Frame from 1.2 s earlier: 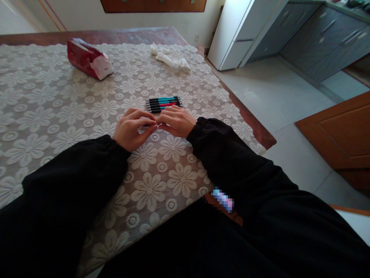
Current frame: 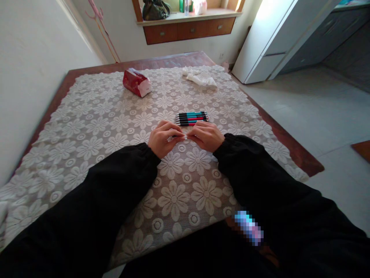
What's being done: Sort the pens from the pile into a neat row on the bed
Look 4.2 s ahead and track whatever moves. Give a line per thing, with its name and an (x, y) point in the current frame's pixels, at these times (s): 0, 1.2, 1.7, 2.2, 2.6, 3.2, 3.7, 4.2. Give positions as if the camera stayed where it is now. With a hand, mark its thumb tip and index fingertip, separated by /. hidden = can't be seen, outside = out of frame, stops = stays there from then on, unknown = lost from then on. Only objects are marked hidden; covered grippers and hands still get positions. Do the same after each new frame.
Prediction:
left hand: (185, 138)/(184, 137) (187, 139)/(183, 139) (186, 140)/(184, 139) (172, 138)/(178, 136) (172, 140)/(178, 137) (176, 134)/(181, 133) (179, 141)/(181, 141) (183, 140)/(183, 140)
right hand: (187, 137)/(189, 138) (187, 139)/(189, 140) (186, 139)/(187, 140) (191, 133)/(191, 134) (195, 133)/(194, 133) (189, 139)/(190, 139) (200, 136)/(200, 137) (192, 139)/(192, 139)

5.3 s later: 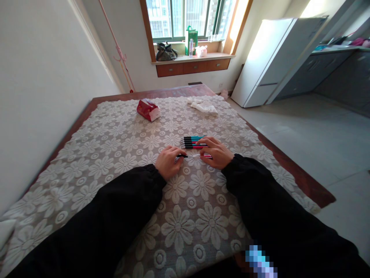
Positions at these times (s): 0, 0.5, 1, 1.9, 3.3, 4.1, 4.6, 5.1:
left hand: (182, 157)/(187, 156) (183, 158)/(187, 156) (185, 159)/(190, 158) (182, 157)/(187, 155) (183, 159)/(192, 151) (180, 160)/(197, 153) stops
right hand: (201, 156)/(201, 158) (200, 155)/(200, 157) (199, 150)/(195, 152) (198, 150)/(198, 152) (198, 153)/(198, 153) (197, 153)/(198, 150) stops

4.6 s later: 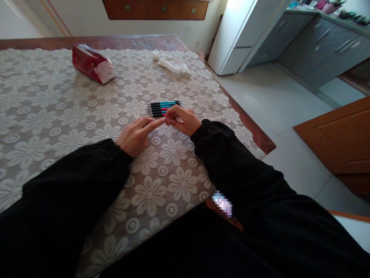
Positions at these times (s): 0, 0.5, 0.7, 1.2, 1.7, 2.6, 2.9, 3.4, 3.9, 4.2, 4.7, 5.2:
red pen barrel: (179, 122) (179, 122) (179, 122) (179, 122) (179, 122) (179, 122) (179, 122) (179, 122) (178, 116) (174, 107) (173, 114) (169, 121)
left hand: (145, 131)/(165, 119) (145, 131)/(166, 121) (145, 132)/(165, 122) (142, 126)/(158, 117) (141, 129)/(160, 119) (140, 130)/(160, 120) (139, 131)/(160, 120) (140, 131)/(160, 120) (141, 131)/(161, 120) (144, 125)/(159, 115) (145, 126)/(161, 118) (149, 128)/(163, 123)
right hand: (166, 121)/(166, 118) (165, 121)/(165, 118) (165, 122)/(163, 119) (168, 116)/(167, 117) (165, 123)/(165, 124) (167, 127)/(168, 130) (169, 126)/(168, 130) (181, 126)/(167, 123) (176, 118)/(174, 118) (173, 113)/(173, 96) (172, 117)/(167, 117) (168, 123)/(163, 123)

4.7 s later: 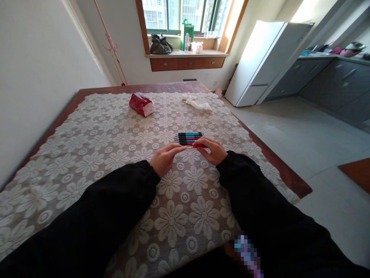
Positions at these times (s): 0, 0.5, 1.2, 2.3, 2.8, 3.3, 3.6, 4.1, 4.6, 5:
red pen barrel: (199, 146) (196, 152) (205, 142) (206, 146) (202, 150) (189, 147) (187, 150) stops
left hand: (174, 153)/(188, 148) (176, 155)/(188, 151) (174, 149)/(180, 145) (178, 151)/(185, 148) (177, 153)/(185, 150) (176, 151)/(182, 147) (178, 152)/(181, 148) stops
right hand: (197, 148)/(193, 147) (193, 152)/(188, 151) (199, 142)/(196, 137) (201, 144)/(197, 143) (195, 150)/(192, 150) (184, 148)/(183, 147) (183, 151)/(182, 151) stops

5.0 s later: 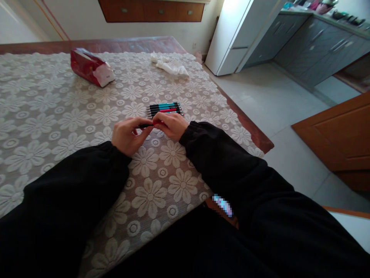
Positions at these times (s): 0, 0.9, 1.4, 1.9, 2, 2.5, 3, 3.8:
red pen barrel: (160, 124) (159, 122) (159, 122) (159, 122) (159, 122) (158, 119) (159, 118) (157, 113)
black pen grip section: (145, 126) (143, 125) (143, 125) (143, 124) (144, 123) (146, 121) (146, 121) (140, 120)
left hand: (152, 128)/(152, 123) (151, 126)/(151, 122) (151, 126)/(151, 122) (151, 126)/(150, 121) (151, 126)/(150, 121) (147, 120)/(147, 123) (142, 119)/(136, 135) (130, 112)/(132, 134)
right hand: (154, 126)/(154, 125) (154, 125)/(153, 124) (154, 125)/(155, 123) (153, 124)/(154, 123) (153, 125)/(154, 123) (154, 120)/(155, 120) (157, 120)/(157, 116) (168, 112)/(165, 110)

